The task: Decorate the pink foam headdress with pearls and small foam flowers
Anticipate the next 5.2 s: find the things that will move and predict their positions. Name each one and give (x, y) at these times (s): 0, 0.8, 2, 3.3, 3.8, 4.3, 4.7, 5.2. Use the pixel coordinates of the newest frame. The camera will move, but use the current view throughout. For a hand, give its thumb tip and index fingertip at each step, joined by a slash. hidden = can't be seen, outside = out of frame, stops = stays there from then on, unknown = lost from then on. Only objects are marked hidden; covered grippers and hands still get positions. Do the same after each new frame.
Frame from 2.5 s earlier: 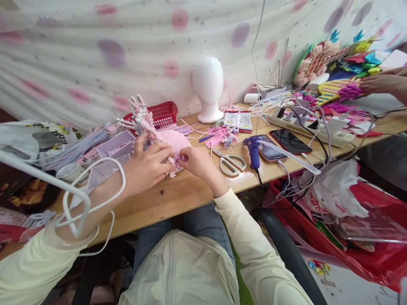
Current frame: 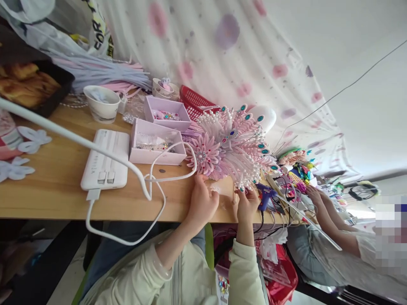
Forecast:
pink foam headdress with pearls: (228, 148) (226, 149) (222, 148) (242, 150) (241, 150) (225, 148) stops
left hand: (211, 192)/(208, 180) (212, 201)/(217, 192) (207, 196)/(209, 187) (244, 180)/(251, 165) (246, 188)/(250, 179) (234, 218)/(239, 216) (210, 203)/(214, 206) (212, 204)/(213, 207)
right hand: (239, 187)/(239, 185) (240, 185)/(240, 182) (244, 187)/(248, 178) (242, 184)/(239, 179) (244, 185)/(242, 179) (242, 186)/(237, 181) (239, 186)/(234, 183) (238, 183)/(237, 181)

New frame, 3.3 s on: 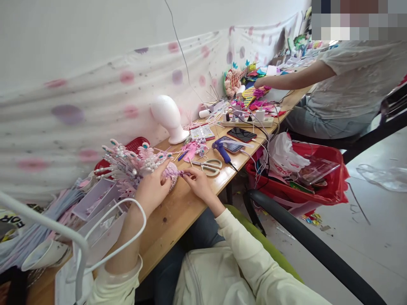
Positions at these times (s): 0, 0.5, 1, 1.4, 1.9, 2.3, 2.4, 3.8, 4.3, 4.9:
pink foam headdress with pearls: (141, 168) (140, 169) (139, 176) (142, 172) (148, 167) (152, 165) (151, 166) (144, 173) stops
thin wooden stick: hidden hidden hidden hidden (190, 182) (191, 183) (191, 183) (198, 183) (197, 180) (197, 179)
left hand: (166, 180)/(168, 160) (177, 181)/(181, 165) (187, 211)/(196, 202) (175, 216)/(183, 212) (176, 215)/(183, 214) (175, 215)/(182, 215) (175, 216)/(182, 216) (143, 207)/(135, 201) (137, 185)/(137, 177) (139, 185)/(139, 177)
right hand: (182, 175)/(178, 174) (182, 175)/(177, 173) (182, 177)/(180, 176) (183, 178)/(183, 178) (181, 177)/(185, 173) (182, 177)/(185, 171) (183, 178)/(187, 170) (171, 166)/(170, 167) (161, 158)/(163, 161) (153, 155)/(157, 156)

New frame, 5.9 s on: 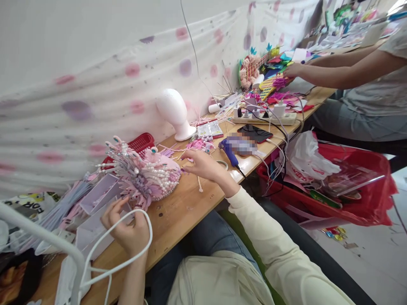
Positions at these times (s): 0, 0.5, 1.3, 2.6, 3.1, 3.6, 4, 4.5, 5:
left hand: (136, 206)/(131, 198) (179, 204)/(177, 193) (180, 203)/(178, 195) (180, 203)/(180, 198) (179, 203)/(179, 198) (182, 204)/(182, 208) (181, 204)/(183, 203) (184, 204)/(176, 191) (184, 203)/(176, 191)
right hand: (183, 167)/(179, 161) (175, 170)/(171, 173) (176, 173)/(172, 172) (176, 174)/(171, 176) (175, 173)/(171, 174) (175, 173)/(171, 174) (174, 173)/(171, 173) (175, 174)/(172, 174) (176, 172)/(174, 172)

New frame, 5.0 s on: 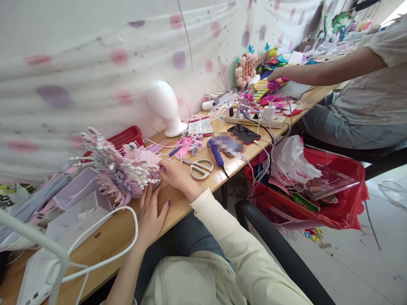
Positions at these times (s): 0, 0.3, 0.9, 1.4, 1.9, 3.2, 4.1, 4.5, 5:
right hand: (159, 169)/(157, 169) (158, 170)/(158, 171) (159, 170)/(157, 170) (159, 169)/(158, 170) (157, 172)/(155, 173) (171, 156)/(168, 144) (157, 171)/(150, 164) (157, 172)/(152, 166) (164, 165)/(160, 163)

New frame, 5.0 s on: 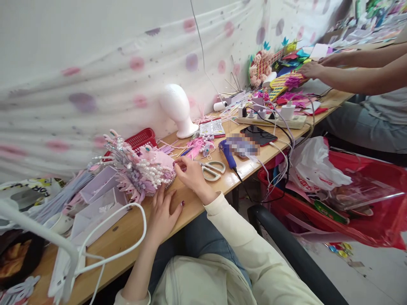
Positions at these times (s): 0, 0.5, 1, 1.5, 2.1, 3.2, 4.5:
pink foam headdress with pearls: (142, 168) (139, 169) (141, 169) (139, 170) (141, 168) (122, 175) (122, 175)
thin wooden stick: hidden hidden hidden hidden hidden (178, 179) (182, 161)
left hand: (179, 202)/(175, 192) (179, 202)/(176, 192) (179, 202)/(176, 192) (175, 199)/(172, 186) (174, 200)/(173, 188) (112, 196)/(110, 190) (135, 193)/(135, 192)
right hand: (176, 165)/(173, 164) (172, 169)/(169, 167) (185, 155)/(180, 160) (177, 176)/(172, 173) (179, 178)/(178, 179) (189, 185)/(185, 180) (188, 169)/(190, 163)

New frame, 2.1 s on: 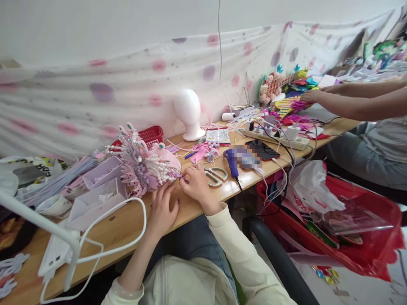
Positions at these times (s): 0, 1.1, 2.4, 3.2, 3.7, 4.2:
pink foam headdress with pearls: (149, 164) (134, 167) (134, 167) (154, 162) (154, 163) (150, 163)
thin wooden stick: hidden (185, 178) (188, 163) (195, 163) (194, 162) (190, 163)
left hand: (175, 199)/(176, 187) (117, 185)/(115, 179) (138, 187)/(138, 185) (130, 181)/(137, 180) (134, 181)/(139, 181) (142, 185)/(144, 183)
right hand: (183, 178)/(181, 179) (194, 186)/(192, 181) (193, 171)/(195, 166) (193, 171)/(181, 178) (187, 176)/(183, 168) (174, 172)/(176, 164)

